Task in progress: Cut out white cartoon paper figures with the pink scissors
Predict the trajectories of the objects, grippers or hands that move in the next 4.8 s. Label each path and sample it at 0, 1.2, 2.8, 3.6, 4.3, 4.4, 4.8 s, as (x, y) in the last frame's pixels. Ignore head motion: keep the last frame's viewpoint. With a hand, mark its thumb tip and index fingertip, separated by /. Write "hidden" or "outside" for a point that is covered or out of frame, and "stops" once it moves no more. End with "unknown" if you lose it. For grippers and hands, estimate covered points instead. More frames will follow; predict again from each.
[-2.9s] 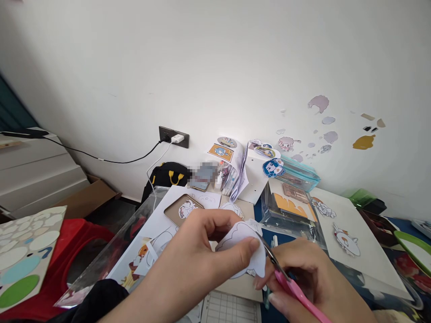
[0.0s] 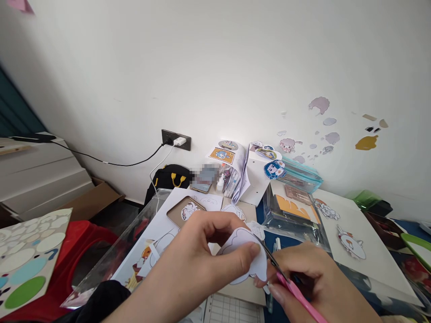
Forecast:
left hand: (254, 246)/(249, 256) (253, 247)/(250, 260) (256, 249)/(251, 265) (253, 249)/(250, 260) (251, 250)/(247, 255) (250, 249)/(247, 251) (252, 250)/(245, 258)

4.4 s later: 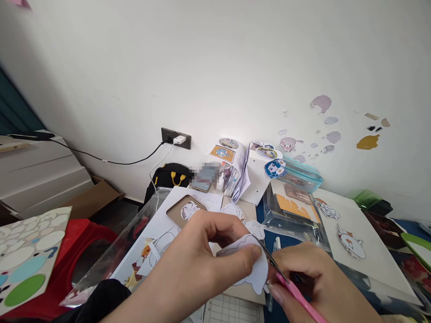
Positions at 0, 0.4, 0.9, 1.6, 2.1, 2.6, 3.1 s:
white paper figure with black outline: (249, 258) (249, 258) (252, 256) (256, 268) (256, 270) (255, 273) (254, 273)
left hand: (251, 248)/(248, 251) (253, 249)/(246, 257) (259, 244)/(253, 262) (259, 246)/(258, 257) (258, 245)/(251, 251) (253, 248)/(248, 254) (252, 249)/(252, 257)
right hand: (272, 289)/(261, 303) (274, 291)/(284, 311) (275, 287)/(294, 301) (274, 291)/(289, 308) (257, 280)/(269, 297) (276, 290)/(285, 314) (274, 287)/(290, 310)

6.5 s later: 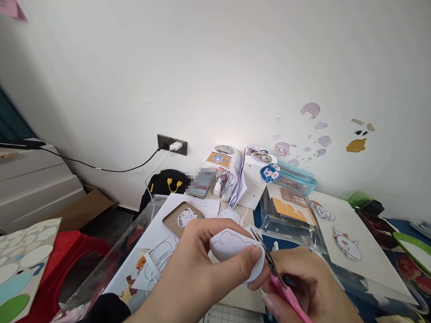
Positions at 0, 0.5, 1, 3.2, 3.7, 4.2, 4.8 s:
white paper figure with black outline: (236, 249) (236, 250) (235, 248) (235, 231) (233, 232) (234, 229) (236, 227)
left hand: (266, 260)/(261, 274) (260, 255)/(248, 273) (259, 260)/(252, 267) (258, 242)/(255, 270) (251, 249)/(248, 274) (252, 251)/(245, 259) (256, 251)/(246, 261)

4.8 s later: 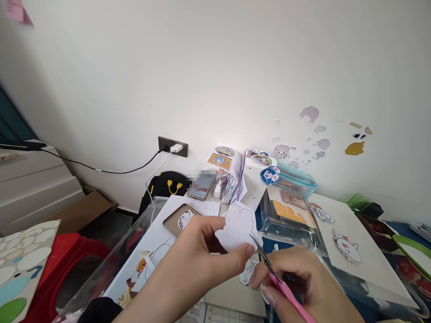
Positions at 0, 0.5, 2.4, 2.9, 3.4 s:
white paper figure with black outline: (238, 228) (239, 229) (250, 222) stops
left hand: (258, 251)/(248, 262) (260, 254)/(254, 266) (259, 245)/(256, 265) (258, 243)/(258, 260) (259, 241)/(263, 263)

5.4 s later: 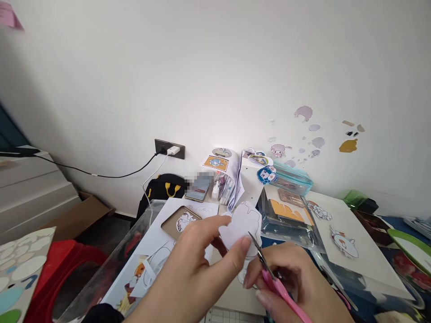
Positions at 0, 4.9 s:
pink-handled scissors: (272, 279) (273, 307)
white paper figure with black outline: (242, 227) (235, 291)
left hand: (246, 239)/(242, 244) (238, 279)/(240, 262)
right hand: (264, 295)/(250, 283) outside

